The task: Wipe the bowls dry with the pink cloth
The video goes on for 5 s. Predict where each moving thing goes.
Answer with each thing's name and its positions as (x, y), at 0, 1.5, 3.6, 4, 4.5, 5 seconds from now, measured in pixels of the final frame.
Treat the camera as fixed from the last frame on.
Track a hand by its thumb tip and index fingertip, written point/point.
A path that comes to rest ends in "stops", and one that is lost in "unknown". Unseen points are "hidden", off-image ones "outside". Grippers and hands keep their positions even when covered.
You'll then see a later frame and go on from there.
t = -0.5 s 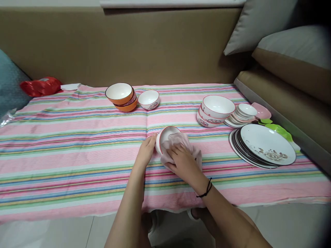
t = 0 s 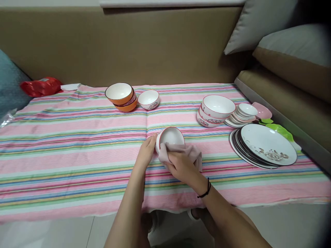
pink cloth: (182, 153) (179, 151) (177, 148) (180, 147) (181, 149) (177, 159)
left hand: (157, 133)/(161, 143) (166, 139)/(166, 133) (164, 137)/(163, 131) (165, 138)/(163, 129) (162, 131)/(164, 128) (159, 135)/(160, 136)
right hand: (164, 160)/(162, 160) (170, 155)/(168, 146) (169, 168)/(168, 156) (162, 166)/(168, 144) (166, 153)/(167, 153) (157, 147)/(161, 148)

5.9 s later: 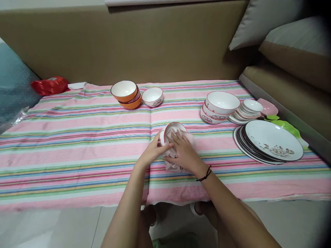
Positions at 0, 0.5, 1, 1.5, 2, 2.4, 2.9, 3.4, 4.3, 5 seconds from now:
pink cloth: (179, 148) (178, 150) (181, 150) (179, 154) (179, 149) (178, 149) (176, 150) (176, 148) (172, 147) (168, 147)
left hand: (172, 142)/(169, 129) (162, 135)/(164, 131) (160, 138)/(165, 138) (161, 138)/(167, 137) (162, 138)/(168, 131) (162, 136)/(167, 131) (165, 135)/(170, 135) (165, 134)/(170, 139) (160, 141)/(161, 133) (157, 138)/(158, 135)
right hand: (163, 159)/(165, 137) (190, 148)/(190, 146) (209, 121)/(211, 119) (186, 134)/(182, 131) (194, 123)/(192, 122) (185, 130)/(183, 130) (172, 151)/(168, 147) (167, 156)/(165, 141) (167, 154)/(171, 127) (166, 156)/(167, 128)

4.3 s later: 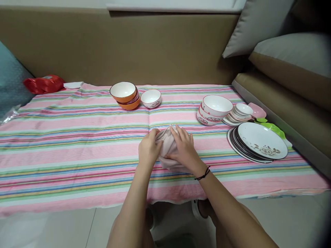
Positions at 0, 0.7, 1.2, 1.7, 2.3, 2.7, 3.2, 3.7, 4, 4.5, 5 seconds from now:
pink cloth: (171, 147) (167, 147) (165, 146) (163, 145) (162, 146) (163, 146) (170, 148) (170, 149) (167, 148) stops
left hand: (159, 141)/(160, 133) (156, 139)/(157, 135) (148, 129)/(150, 131) (154, 132)/(152, 132) (150, 133)/(150, 133) (145, 136)/(147, 133) (162, 133)/(162, 128) (151, 130)/(156, 128) (145, 129)/(157, 130) (146, 131)/(158, 130) (159, 143)/(158, 133)
right hand: (165, 154)/(170, 128) (164, 155)/(166, 129) (165, 156)/(166, 130) (165, 156)/(168, 129) (160, 155)/(167, 129) (172, 136)/(176, 124) (176, 134)/(175, 127) (198, 124)/(186, 122) (181, 131)/(177, 126) (181, 132)/(173, 131) (172, 142)/(174, 131)

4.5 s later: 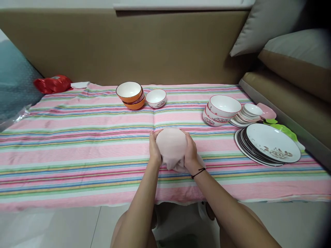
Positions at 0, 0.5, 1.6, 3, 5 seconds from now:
pink cloth: (172, 148) (172, 147) (172, 147) (183, 149) (183, 159)
left hand: (152, 131)/(164, 130) (165, 144)/(164, 133) (166, 146)/(164, 134) (169, 134)/(176, 132) (164, 150)/(169, 145)
right hand: (187, 133)/(179, 131) (178, 142)/(179, 132) (179, 145)/(178, 133) (170, 155)/(168, 158) (166, 171)/(162, 158)

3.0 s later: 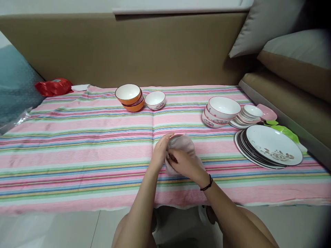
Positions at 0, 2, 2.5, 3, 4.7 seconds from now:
white bowl with red floral pattern: (177, 147) hidden hidden hidden (178, 163)
pink cloth: (182, 152) (182, 162) (183, 162) (183, 163) (186, 167)
left hand: (168, 136)/(175, 134) (162, 152)/(168, 147) (163, 152)/(170, 151) (166, 151)/(170, 155) (165, 168)/(156, 151)
right hand: (169, 158)/(167, 160) (164, 174)/(161, 160) unknown

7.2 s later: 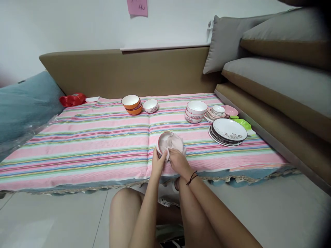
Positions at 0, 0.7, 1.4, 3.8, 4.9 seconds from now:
white bowl with red floral pattern: (168, 143) (166, 142) (165, 142) (166, 144) (170, 160)
pink cloth: (175, 145) (173, 150) (171, 149) (174, 151) (190, 159)
left hand: (165, 150)/(162, 147) (164, 145)/(155, 143) (163, 140)/(157, 138) (157, 140)/(162, 140) (170, 165)/(164, 151)
right hand: (169, 158)/(163, 154) (168, 158)/(167, 156) (169, 157)/(168, 158) (176, 158)/(174, 161) (191, 145)/(190, 152)

